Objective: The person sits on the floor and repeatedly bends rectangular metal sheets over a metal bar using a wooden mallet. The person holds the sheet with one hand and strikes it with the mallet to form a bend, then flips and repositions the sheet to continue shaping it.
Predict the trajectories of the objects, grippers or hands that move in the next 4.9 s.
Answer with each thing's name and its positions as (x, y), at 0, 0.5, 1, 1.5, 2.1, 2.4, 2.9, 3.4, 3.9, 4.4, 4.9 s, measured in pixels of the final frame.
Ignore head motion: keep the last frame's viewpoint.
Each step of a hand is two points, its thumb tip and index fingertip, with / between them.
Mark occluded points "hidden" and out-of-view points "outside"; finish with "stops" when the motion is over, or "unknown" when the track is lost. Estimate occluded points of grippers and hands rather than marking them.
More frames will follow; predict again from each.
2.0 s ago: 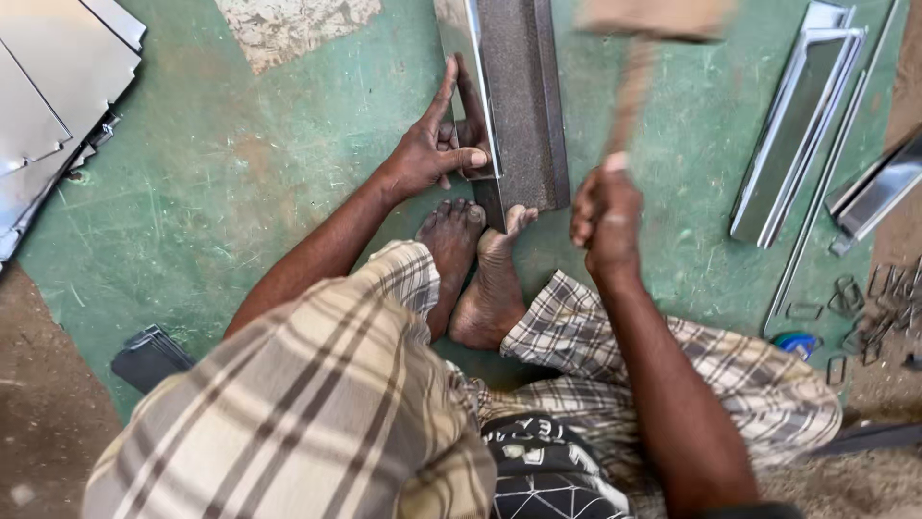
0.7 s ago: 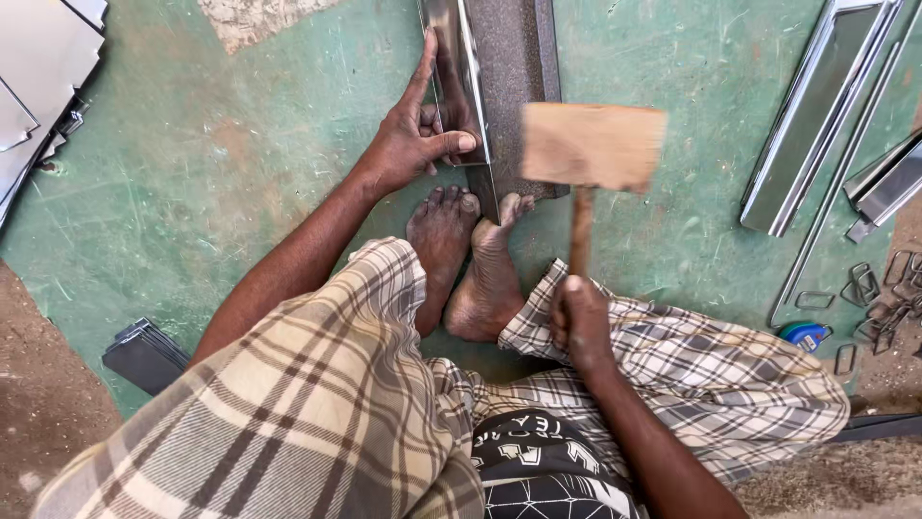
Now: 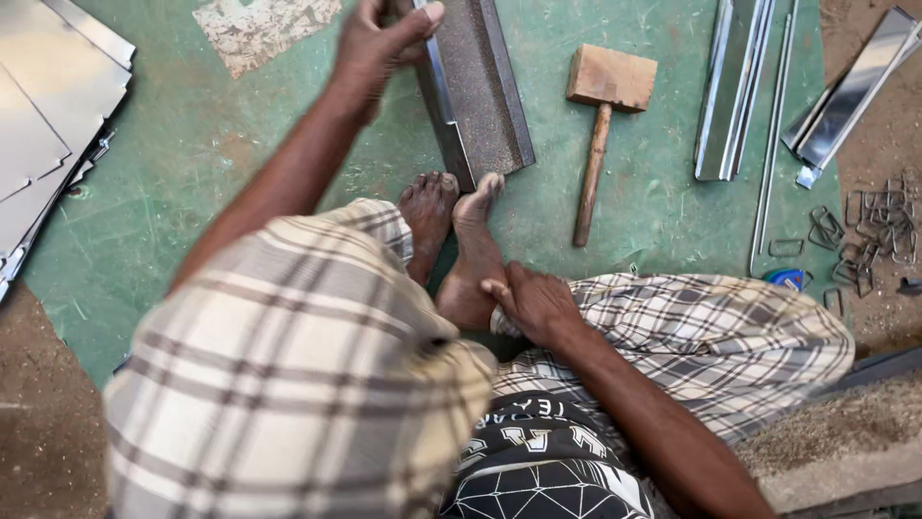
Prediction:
shiny metal strip: (435, 65) (474, 117) (445, 84) (469, 95) (432, 99) (444, 91) (428, 115) (410, 94) (389, 85) (392, 133) (408, 130)
shiny metal strip: hidden hidden hidden hidden (446, 95) (459, 86) (443, 111) (421, 91) (395, 83) (439, 105) (477, 98)
left hand: (438, 23)/(419, 8) (455, 118)/(512, 114) (480, 159)/(419, 72) (485, 164)/(441, 56) (442, 150)/(406, 60) (470, 140)/(421, 69) (442, 155)/(416, 104) (425, 140)/(395, 101) (413, 102)/(371, 62) (368, 84)/(393, 76) (380, 59)/(383, 58)
right hand: (487, 293)/(513, 288) (547, 181)/(488, 164) (489, 177)/(477, 159) (505, 175)/(491, 154) (467, 175)/(456, 132) (470, 160)/(463, 132) (457, 161)/(448, 125) (454, 170)/(445, 132) (433, 152)/(426, 118) (463, 143)/(468, 154) (486, 96)/(484, 74)

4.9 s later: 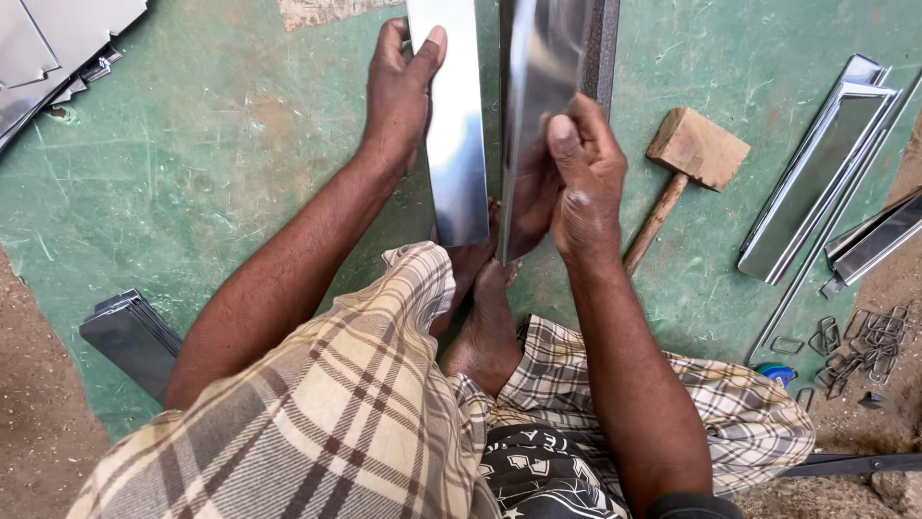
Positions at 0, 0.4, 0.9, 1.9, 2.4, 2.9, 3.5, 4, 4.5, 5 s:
wooden mallet: (683, 174) (683, 174) (683, 174) (683, 174) (683, 174) (683, 174) (598, 158) (881, 278) (685, 176) (634, 135)
shiny metal strip: (452, 118) (502, 114) (525, 100) (518, 88) (507, 87) (494, 79) (495, 78) (492, 78) (489, 68) (491, 56)
left hand: (445, 33)/(445, 27) (501, 39)/outside unknown
right hand: (554, 121)/(555, 89) (500, 164)/(519, 118) (545, 195)/(567, 155) (529, 169)/(549, 136) (522, 168)/(541, 137) (607, 208)/(646, 189) (580, 260)/(554, 277) (646, 315)/(626, 284) (604, 274)/(575, 286) (590, 227)/(582, 251)

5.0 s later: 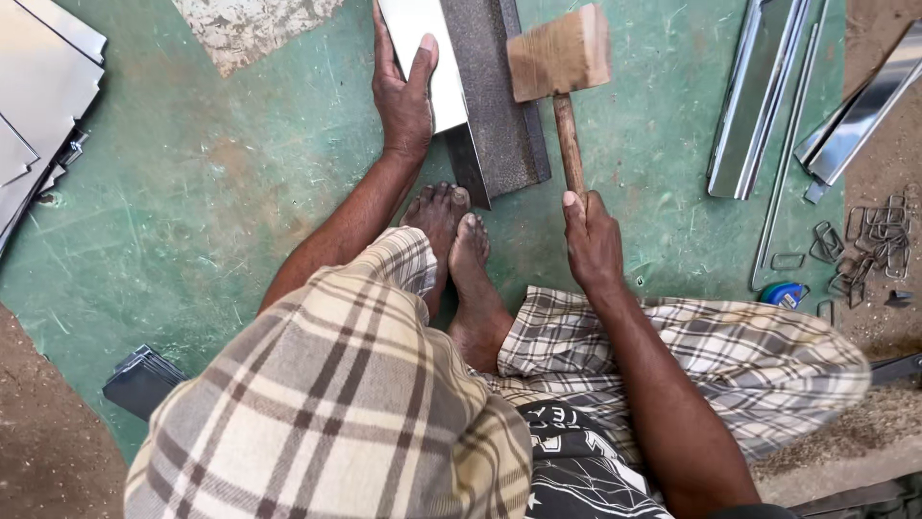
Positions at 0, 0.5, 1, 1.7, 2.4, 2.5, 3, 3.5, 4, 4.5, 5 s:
wooden mallet: (562, 87) (544, 73) (570, 25) (610, 21) (609, 28) (507, 18) (665, 25) (691, 80) (681, 99) (607, 6) outside
shiny metal strip: (431, 61) (432, 85) (449, 88) (450, 102) (446, 104) (444, 103) (445, 111) (441, 116) (441, 98) stops
left hand: (428, 32)/outside (457, 109)/(393, 61) outside outside outside outside outside/(411, 4) outside/(401, 2) (403, 5)/outside outside/(408, 2) outside
right hand: (567, 196)/(569, 222) (554, 160)/(562, 186) (578, 141)/(560, 176) (600, 108)/(585, 132) (582, 106)/(566, 118) (555, 103)/(553, 127) (585, 141)/(569, 163) (600, 225)/(578, 252) (604, 236)/(579, 261) (582, 164)/(562, 196) (563, 110)/(551, 151)

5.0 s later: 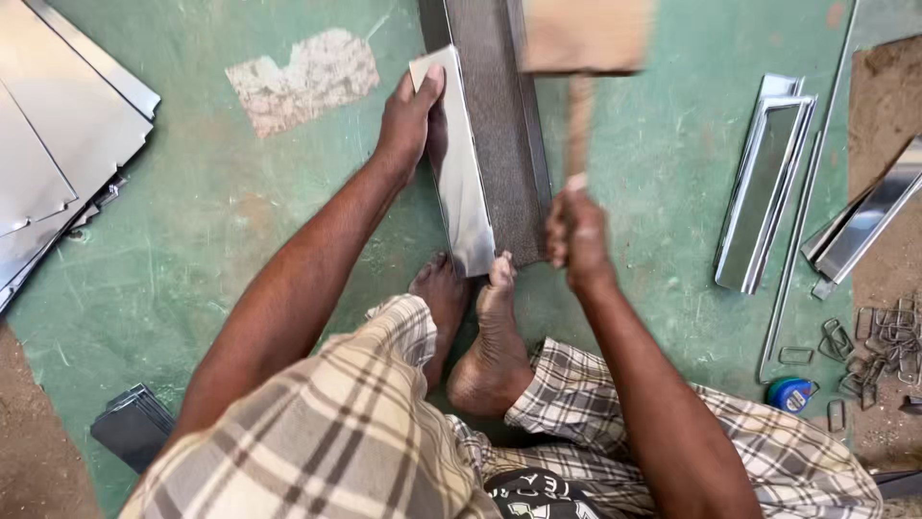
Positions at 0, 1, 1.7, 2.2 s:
wooden mallet: (582, 69) (640, 164) (796, 264) (733, 220)
left hand: (441, 61)/(438, 47) (440, 80)/(441, 99) (457, 139)/(426, 105) (449, 125)/(418, 92)
right hand: (574, 188)/(560, 224) (621, 284)/(586, 294) (720, 318)/(662, 314) (649, 287)/(606, 305)

